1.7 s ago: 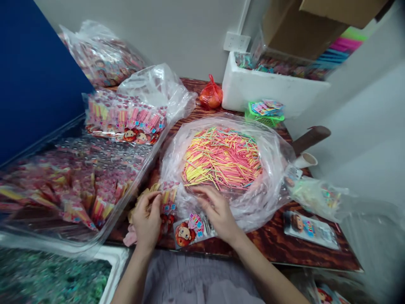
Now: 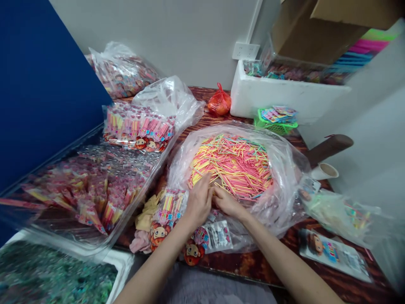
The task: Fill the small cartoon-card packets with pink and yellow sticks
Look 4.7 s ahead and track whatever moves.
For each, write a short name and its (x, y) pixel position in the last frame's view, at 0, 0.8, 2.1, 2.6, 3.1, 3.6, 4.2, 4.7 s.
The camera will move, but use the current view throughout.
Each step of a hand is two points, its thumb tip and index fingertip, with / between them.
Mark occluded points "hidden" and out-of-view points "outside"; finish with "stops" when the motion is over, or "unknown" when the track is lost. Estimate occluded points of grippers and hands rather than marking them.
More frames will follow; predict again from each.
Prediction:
cartoon-card packet: (206, 239) (201, 240) (199, 225) (197, 226) (199, 235) (200, 231) (191, 233) (165, 224)
bunch of pink and yellow sticks: (214, 187) (225, 203) (225, 204) (225, 204) (232, 197) (218, 191) (203, 200) (169, 211)
left hand: (212, 188)/(214, 174) (188, 237)/(191, 234) (196, 206)/(197, 211) (195, 204)/(195, 210) (198, 211)/(200, 211) (201, 213)/(205, 213) (194, 208)/(196, 205) (164, 209)/(161, 206)
right hand: (210, 197)/(207, 197) (219, 202)/(217, 206) (221, 204)/(217, 206) (220, 204)/(216, 206) (226, 196)/(224, 196) (219, 180)/(217, 182) (207, 195)/(200, 186) (212, 208)/(209, 210)

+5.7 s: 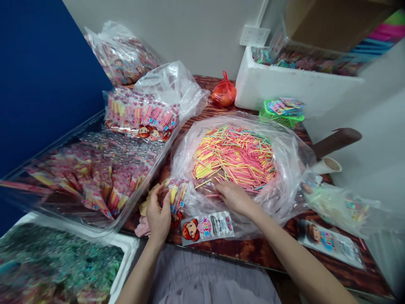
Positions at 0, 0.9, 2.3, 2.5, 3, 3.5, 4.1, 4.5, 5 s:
cartoon-card packet: (174, 201) (175, 199) (174, 199) (173, 201) (167, 209) stops
cartoon-card packet: (206, 227) (206, 227) (206, 227) (206, 227) (206, 227) (212, 225) (208, 223) (209, 220) (207, 217)
bunch of pink and yellow sticks: hidden hidden (235, 176) (232, 181) (232, 190) (234, 191) (238, 191) (248, 180) (252, 177)
left hand: (169, 193)/(164, 185) (169, 194)/(164, 185) (174, 197)/(166, 182) (185, 197)/(178, 180) (231, 203)/(233, 184) (217, 217)/(215, 215) (210, 208)/(213, 208) (209, 204)/(215, 200) (208, 200)/(212, 202)
right hand: (217, 193)/(217, 195) (226, 182)/(232, 176) (228, 170)/(230, 175) (228, 179)/(226, 179) (225, 190)/(221, 189) (228, 189)/(223, 189) (232, 190)/(227, 191) (246, 181)/(243, 183) (250, 177)/(246, 179)

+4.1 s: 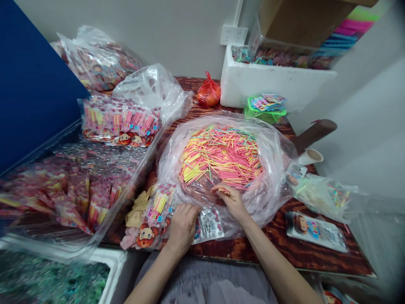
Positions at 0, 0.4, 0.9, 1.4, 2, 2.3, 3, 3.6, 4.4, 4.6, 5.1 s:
cartoon-card packet: (197, 226) (197, 224) (195, 222) (193, 222) (189, 221) (186, 218) (191, 221) (188, 222) (183, 224) (185, 229) (161, 209)
bunch of pink and yellow sticks: (223, 192) (234, 179) (239, 175) (241, 174) (237, 178) (224, 191) (222, 192) (209, 186) (183, 213) (187, 219) (162, 203)
left hand: (197, 211)/(201, 211) (194, 208)/(200, 203) (193, 204)/(197, 205) (192, 204)/(196, 206) (186, 201)/(188, 202) (185, 197)/(181, 199) (192, 201)/(197, 200) (192, 202)/(196, 206) (183, 208)/(186, 204) (185, 210)/(186, 203) (157, 199)/(156, 198)
right hand: (217, 191)/(213, 192) (233, 180)/(230, 182) (236, 176)/(232, 178) (233, 173)/(235, 178) (231, 178)/(228, 177) (216, 193)/(213, 194) (215, 191)/(211, 192) (212, 174)/(209, 178) (189, 206)/(183, 208) (190, 206)/(186, 203) (237, 187)/(233, 181)

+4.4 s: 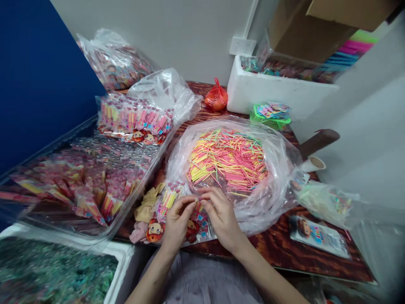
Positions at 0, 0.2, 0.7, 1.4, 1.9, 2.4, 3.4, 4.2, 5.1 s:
cartoon-card packet: (197, 218) (197, 223) (170, 205) (163, 212) stops
bunch of pink and yellow sticks: (198, 207) (200, 213) (172, 199) stops
bunch of pink and yellow sticks: hidden hidden hidden hidden (249, 176) (240, 200) (242, 195) (239, 187) (225, 183)
left hand: (195, 204)/(197, 200) (196, 205)/(196, 200) (169, 194)/(167, 194) (213, 204)/(212, 207) (211, 198)/(216, 192) (234, 210)/(243, 213) (214, 195)/(213, 195) (210, 197)/(215, 197) (211, 194)/(215, 191)
right hand: (204, 201)/(198, 203) (204, 202)/(200, 198) (243, 188)/(239, 182) (242, 178)/(241, 180) (244, 178)/(242, 179) (230, 198)/(227, 198) (236, 194)/(231, 197) (236, 186)/(230, 187) (227, 181)/(222, 173)

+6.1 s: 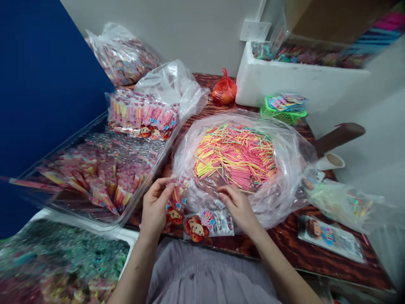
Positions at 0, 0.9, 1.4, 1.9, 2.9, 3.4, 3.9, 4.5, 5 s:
cartoon-card packet: (177, 203) (172, 194) stops
cartoon-card packet: (209, 224) (209, 224) (214, 213) (212, 208) (210, 202) (238, 184) (214, 189) (208, 198) (211, 199)
bunch of pink and yellow sticks: (177, 194) (177, 183) stops
bunch of pink and yellow sticks: hidden hidden hidden hidden (247, 170) (242, 182) (244, 188) (241, 186) (241, 185)
left hand: (174, 185)/(173, 182) (184, 190)/(184, 177) (222, 196)/(221, 200) (217, 194)/(217, 201) (216, 187)/(217, 192) (238, 177)/(242, 180) (216, 177)/(218, 178) (209, 185)/(212, 183) (214, 189)/(217, 188)
right hand: (221, 193)/(218, 192) (227, 193)/(226, 198) (230, 192)/(230, 200) (242, 182)/(243, 179) (246, 172)/(246, 174) (237, 184)/(237, 186) (242, 188)/(238, 190) (240, 187)/(235, 188) (240, 185)/(235, 186)

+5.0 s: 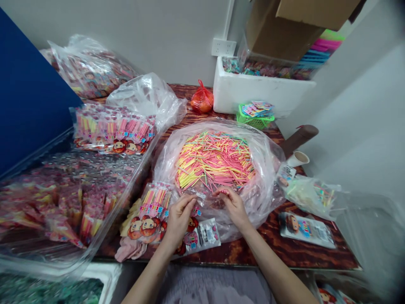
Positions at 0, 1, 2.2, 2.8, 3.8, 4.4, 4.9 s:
cartoon-card packet: (194, 211) (196, 214) (194, 217) (195, 217) (194, 221) (184, 216) (161, 212)
bunch of pink and yellow sticks: (222, 193) (229, 185) (225, 190) (226, 191) (202, 199) (185, 209) (164, 207)
left hand: (195, 201)/(199, 199) (196, 203)/(200, 202) (194, 205)/(199, 204) (195, 205)/(200, 204) (194, 207)/(199, 202) (183, 205)/(187, 200) (157, 204)/(160, 201)
right hand: (221, 193)/(217, 194) (229, 184)/(221, 182) (222, 191)/(214, 187) (224, 192)/(213, 188) (203, 197)/(199, 191) (196, 204)/(188, 202) (218, 190)/(214, 185)

